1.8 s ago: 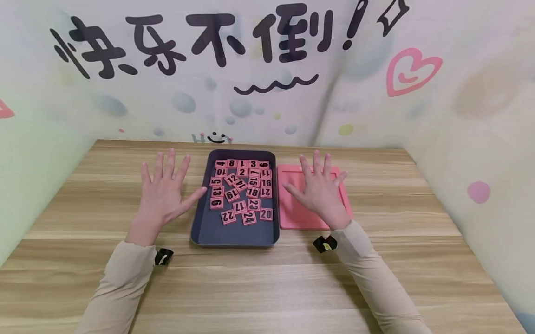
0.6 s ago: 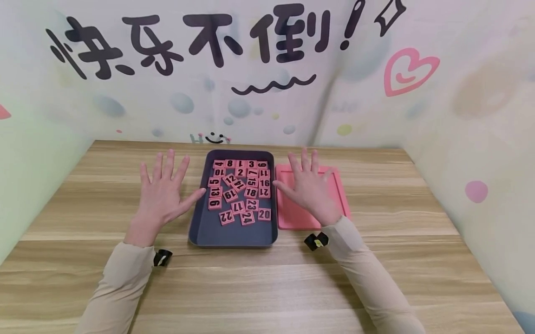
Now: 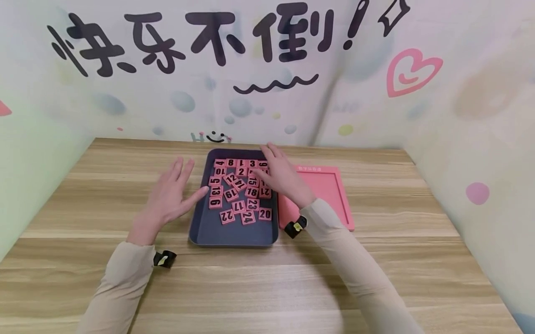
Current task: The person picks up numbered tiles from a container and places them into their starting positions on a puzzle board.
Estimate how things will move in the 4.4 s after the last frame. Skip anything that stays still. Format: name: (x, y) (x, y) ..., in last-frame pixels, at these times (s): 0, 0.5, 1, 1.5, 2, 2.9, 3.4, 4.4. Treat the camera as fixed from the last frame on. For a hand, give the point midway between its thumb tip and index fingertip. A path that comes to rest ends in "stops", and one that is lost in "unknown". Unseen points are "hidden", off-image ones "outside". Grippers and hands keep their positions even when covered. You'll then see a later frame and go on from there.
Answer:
pink number 1 tile: (242, 162) (242, 162) (240, 163) (241, 164) (239, 164) (240, 162) (259, 154) (290, 162)
left hand: (199, 173) (203, 180) (202, 185) stops
right hand: (256, 156) (242, 157) (240, 161) (239, 163) (239, 169) (240, 161) (258, 156) (291, 162)

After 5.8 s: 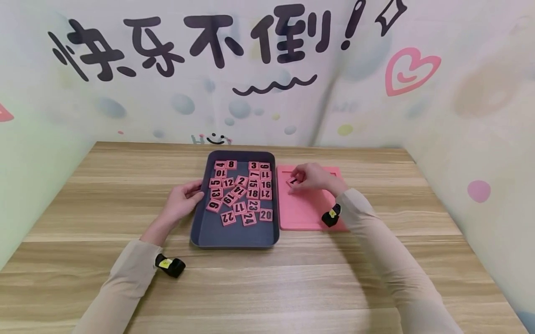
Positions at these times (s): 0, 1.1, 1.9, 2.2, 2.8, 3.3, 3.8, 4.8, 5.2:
pink number 2 tile: (242, 180) (242, 180) (242, 180) (242, 180) (242, 180) (241, 181) (241, 180) (261, 172) (283, 173)
right hand: (291, 184) (291, 182) (279, 163) (262, 161) (240, 171) (238, 180) (240, 180) (260, 172) (281, 174)

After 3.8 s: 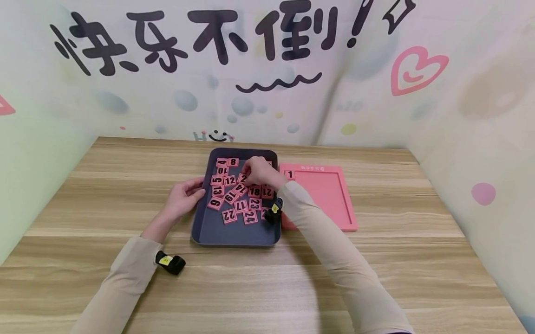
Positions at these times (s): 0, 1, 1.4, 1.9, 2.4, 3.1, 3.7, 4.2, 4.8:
pink number 2 tile: (243, 178) (263, 170) (286, 172) (301, 179) (303, 179) (301, 175) stops
right hand: (242, 179) (262, 170) (284, 173) (300, 180) (302, 180) (302, 174) (268, 155) (252, 158) (248, 159)

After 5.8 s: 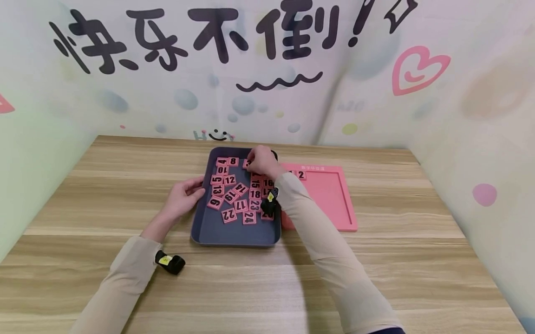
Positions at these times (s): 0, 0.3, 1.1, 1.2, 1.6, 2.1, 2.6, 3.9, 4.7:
pink number 3 tile: (247, 164) (251, 160) (298, 165) (303, 166) (313, 173) stops
right hand: (246, 165) (250, 162) (295, 166) (300, 168) (310, 174) (311, 176) (310, 172) (230, 160) (220, 162)

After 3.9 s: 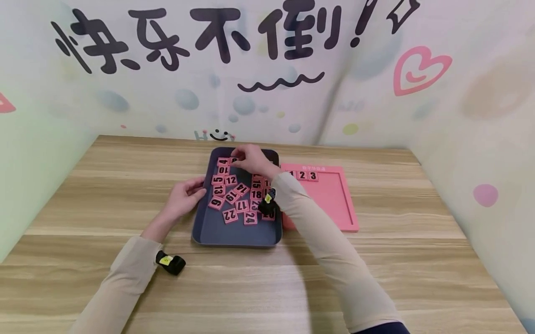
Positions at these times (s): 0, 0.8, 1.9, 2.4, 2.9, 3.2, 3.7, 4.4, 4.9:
pink number 4 tile: (223, 161) (223, 163) (224, 163) (237, 159) (262, 156) (281, 158) (308, 169) (327, 186) (327, 186)
right hand: (231, 160) (222, 162) (223, 162) (236, 159) (260, 156) (279, 159) (306, 170) (326, 187) (323, 187)

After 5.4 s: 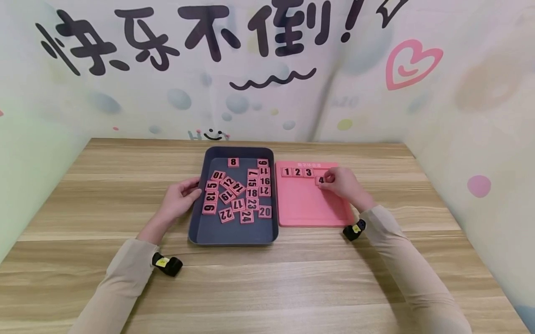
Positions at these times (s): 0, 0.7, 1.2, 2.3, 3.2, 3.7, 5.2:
pink number 5 tile: (211, 185) (211, 185) (211, 185) (211, 185) (211, 185) (211, 184) (233, 167)
right hand: (320, 183) (322, 176) (322, 176) (255, 164) (210, 177) (209, 184) (231, 168)

